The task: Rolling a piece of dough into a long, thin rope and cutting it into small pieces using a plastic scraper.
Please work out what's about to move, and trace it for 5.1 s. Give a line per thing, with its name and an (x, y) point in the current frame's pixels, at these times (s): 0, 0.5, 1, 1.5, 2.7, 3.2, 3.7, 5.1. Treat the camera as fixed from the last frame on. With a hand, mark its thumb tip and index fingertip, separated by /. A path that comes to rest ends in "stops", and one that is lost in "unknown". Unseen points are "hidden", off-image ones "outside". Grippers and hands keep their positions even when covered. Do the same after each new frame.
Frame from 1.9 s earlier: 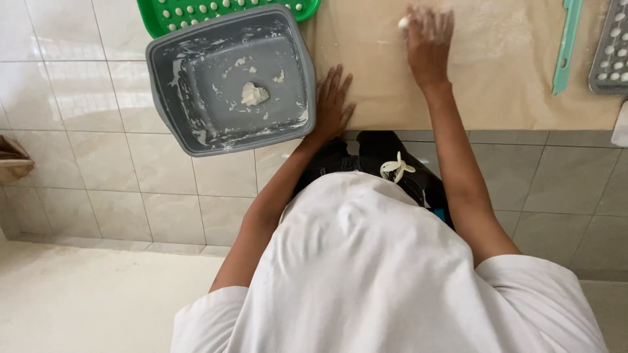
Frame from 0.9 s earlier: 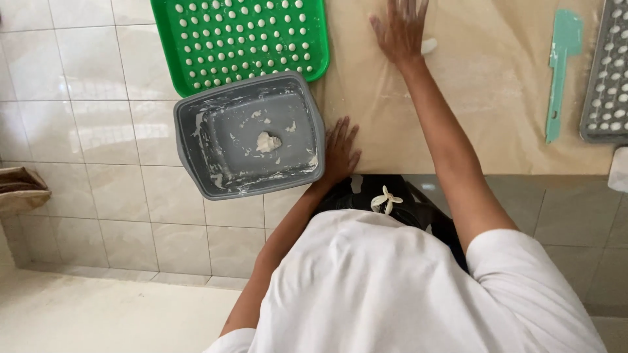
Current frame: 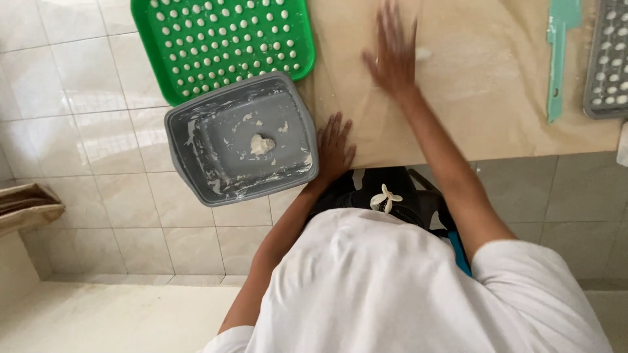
white dough piece: (408, 55) (412, 39) (404, 100) hidden (410, 67) (413, 97) hidden hidden
right hand: (363, 50)/(378, 13) (365, 25)/outside (365, 124)/(381, 93) unknown

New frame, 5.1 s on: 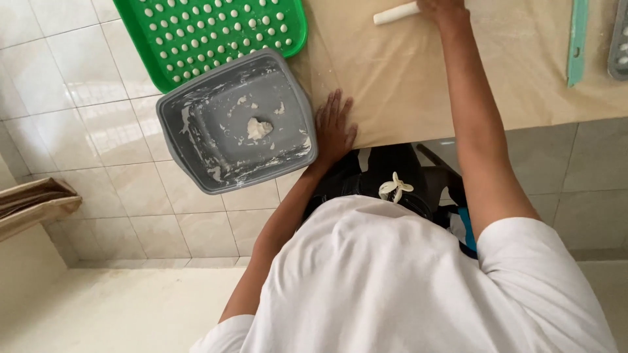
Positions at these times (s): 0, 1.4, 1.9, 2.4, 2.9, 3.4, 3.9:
white dough piece: hidden hidden (401, 77) (401, 54) (402, 31) (405, 74) hidden

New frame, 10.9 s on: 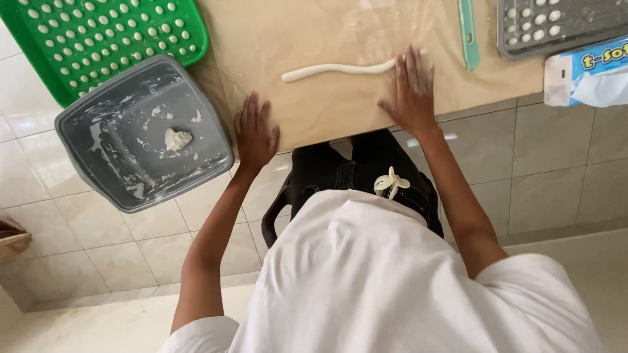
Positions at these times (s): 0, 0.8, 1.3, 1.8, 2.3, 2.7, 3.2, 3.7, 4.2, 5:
white dough piece: (353, 69) (350, 73) (352, 79) (348, 78) (343, 76) (351, 71) (351, 72) (351, 77) (353, 74) (357, 74)
left hand: (276, 126)/(268, 102) (276, 126)/(267, 103) (276, 127)/(265, 104) (282, 133)/(264, 104) (283, 98)/(279, 73) (323, 50)/(294, 18) (322, 84)/(293, 53) (329, 128)/(297, 100) (330, 90)/(291, 65) (332, 114)/(294, 88)
right hand: (374, 99)/(398, 53) (347, 80)/(373, 31) (355, 113)/(371, 68) unknown

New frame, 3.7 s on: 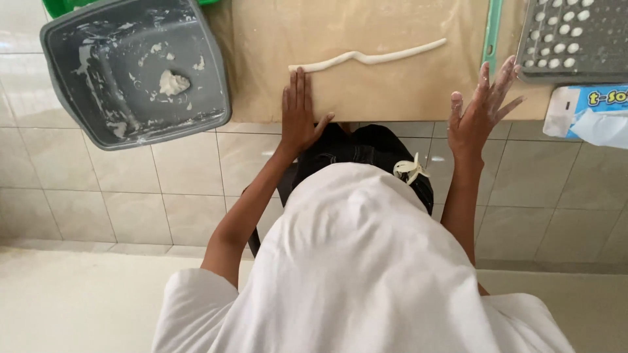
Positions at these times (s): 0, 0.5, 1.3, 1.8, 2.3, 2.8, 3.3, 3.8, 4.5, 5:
white dough piece: (368, 60) (371, 57) (375, 59) (376, 58) (371, 59) (367, 59) (367, 27) (365, 61) (361, 60) (363, 50)
left hand: (335, 108)/(309, 71) (344, 69)/(311, 33) (340, 94)/(308, 58) (340, 91)/(312, 55) unknown
right hand: (459, 91)/(487, 61) (455, 92)/(478, 62) (467, 98)/(487, 72) (469, 103)/(486, 80) (467, 102)/(484, 76) (423, 89)/(443, 59) (357, 37)/outside (354, 104)/(370, 60) (359, 105)/(372, 59) (368, 86)/(384, 40)

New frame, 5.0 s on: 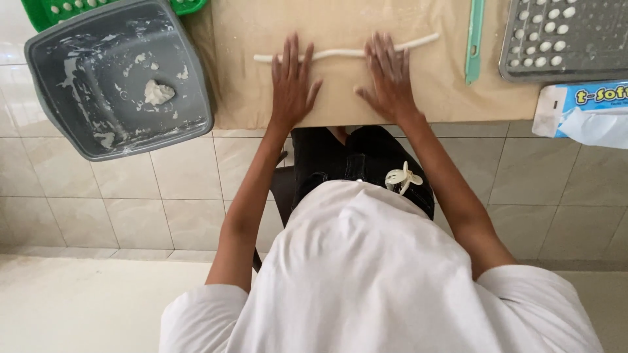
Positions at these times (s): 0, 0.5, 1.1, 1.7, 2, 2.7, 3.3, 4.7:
white dough piece: (346, 52) (345, 44) (349, 68) (344, 65) (346, 64) (354, 63) (356, 65) (347, 35)
left hand: (323, 77)/(310, 44) (305, 30)/(284, 1) (312, 76)/(281, 45) (305, 107)/(278, 77) (299, 42)/(267, 15) (301, 39)/(271, 11) (301, 49)/(272, 22) (346, 40)/(326, 11)

